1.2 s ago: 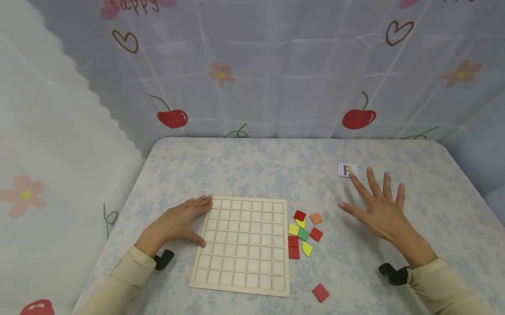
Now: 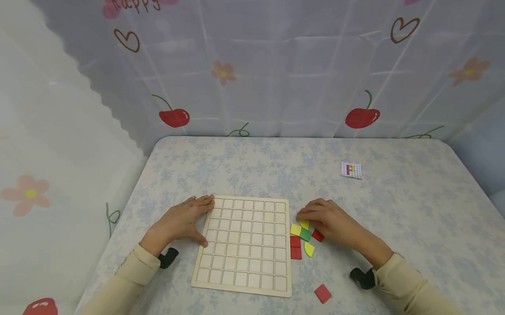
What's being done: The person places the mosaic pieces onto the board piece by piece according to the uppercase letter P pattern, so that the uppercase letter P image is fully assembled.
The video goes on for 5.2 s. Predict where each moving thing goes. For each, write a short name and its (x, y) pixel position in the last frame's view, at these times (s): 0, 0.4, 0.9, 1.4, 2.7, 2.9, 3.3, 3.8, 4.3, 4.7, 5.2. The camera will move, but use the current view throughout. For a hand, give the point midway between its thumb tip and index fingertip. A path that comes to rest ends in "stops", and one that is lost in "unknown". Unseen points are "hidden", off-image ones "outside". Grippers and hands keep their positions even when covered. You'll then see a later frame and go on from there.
yellow quarter-circle tile: (305, 224) (307, 219) (306, 220) (298, 211) (257, 216) stops
orange square tile: (319, 219) (319, 219) (319, 219) (319, 219) (319, 219) (319, 219) (319, 219) (319, 219) (299, 214) (263, 215) (246, 214)
right hand: (306, 220) (306, 224) (307, 223) (296, 212) (256, 219) (256, 220) (308, 214) (321, 224) (298, 216) (263, 216) (246, 216)

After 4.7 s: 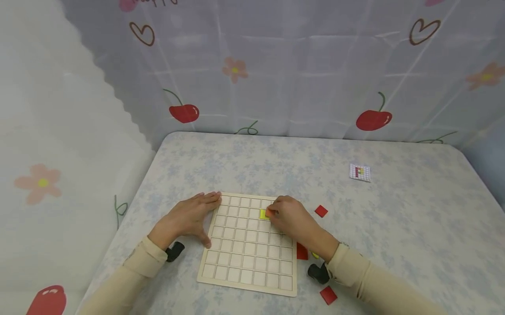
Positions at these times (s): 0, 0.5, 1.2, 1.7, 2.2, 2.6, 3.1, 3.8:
orange square tile: (270, 214) (253, 212) stops
red square tile: (321, 211) (321, 211) (321, 211) (321, 211) (320, 211) (305, 207) (259, 210) (242, 212)
right hand: (270, 214) (253, 215) (258, 223) (310, 216) (324, 213) (307, 211) (261, 212) (247, 217)

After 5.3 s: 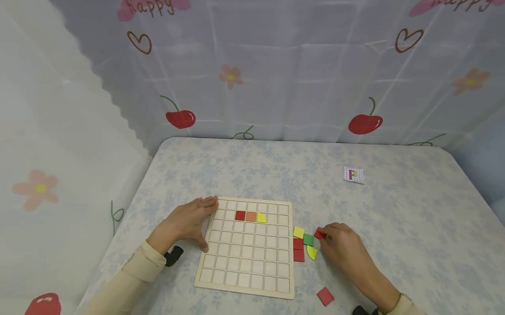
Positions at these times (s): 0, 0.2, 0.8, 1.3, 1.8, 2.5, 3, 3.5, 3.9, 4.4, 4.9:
red square tile: (320, 233) (306, 228) (246, 226) (237, 226) stops
red square tile: (298, 244) (298, 244) (298, 244) (298, 244) (298, 244) (298, 244) (298, 243) (300, 239) (299, 232) (254, 238) (235, 237)
right hand: (321, 238) (308, 232) (250, 228) (240, 231) (245, 244) (299, 244) (300, 243) (300, 240) (299, 236) (255, 238) (237, 240)

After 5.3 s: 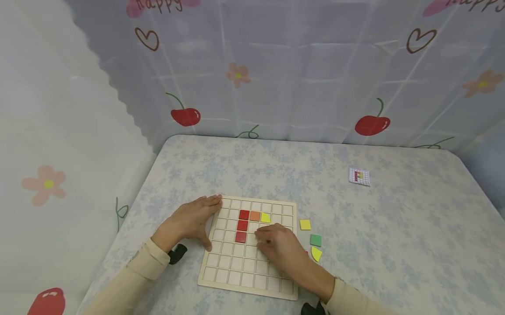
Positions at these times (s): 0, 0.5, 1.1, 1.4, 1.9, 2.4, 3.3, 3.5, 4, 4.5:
red square tile: (303, 256) (303, 256) (307, 255) (293, 251) (252, 249) (238, 249) stops
right hand: (258, 239) (304, 255) (309, 257) (297, 254) (256, 250) (242, 251) (305, 272) (318, 281) (330, 300) (327, 292)

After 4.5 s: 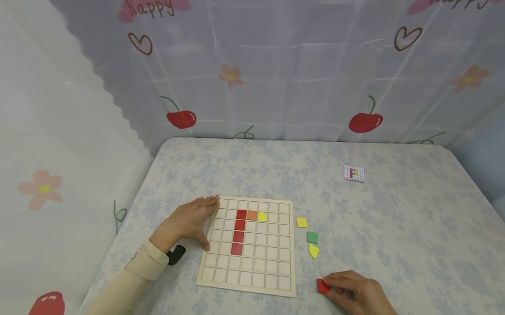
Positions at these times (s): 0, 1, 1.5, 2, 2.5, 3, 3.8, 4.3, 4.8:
red square tile: (323, 286) (241, 262) (233, 261) stops
green square tile: (312, 237) (312, 237) (312, 237) (312, 237) (312, 237) (312, 237) (261, 238) (248, 238) (249, 237)
right hand: (324, 288) (244, 263) (235, 264) (242, 263) (296, 240) (316, 240) (265, 240) (252, 241) (268, 241)

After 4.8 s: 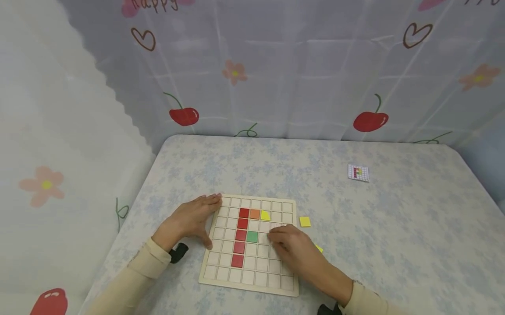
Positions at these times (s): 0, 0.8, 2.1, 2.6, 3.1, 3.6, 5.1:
yellow quarter-circle tile: (319, 249) (320, 259) (310, 253) (270, 238) (261, 238) stops
yellow square tile: (305, 221) (305, 221) (305, 221) (305, 221) (305, 221) (305, 221) (280, 223)
right hand: (272, 240) (330, 267) (307, 255) (269, 240) (261, 240) (263, 241) (283, 223)

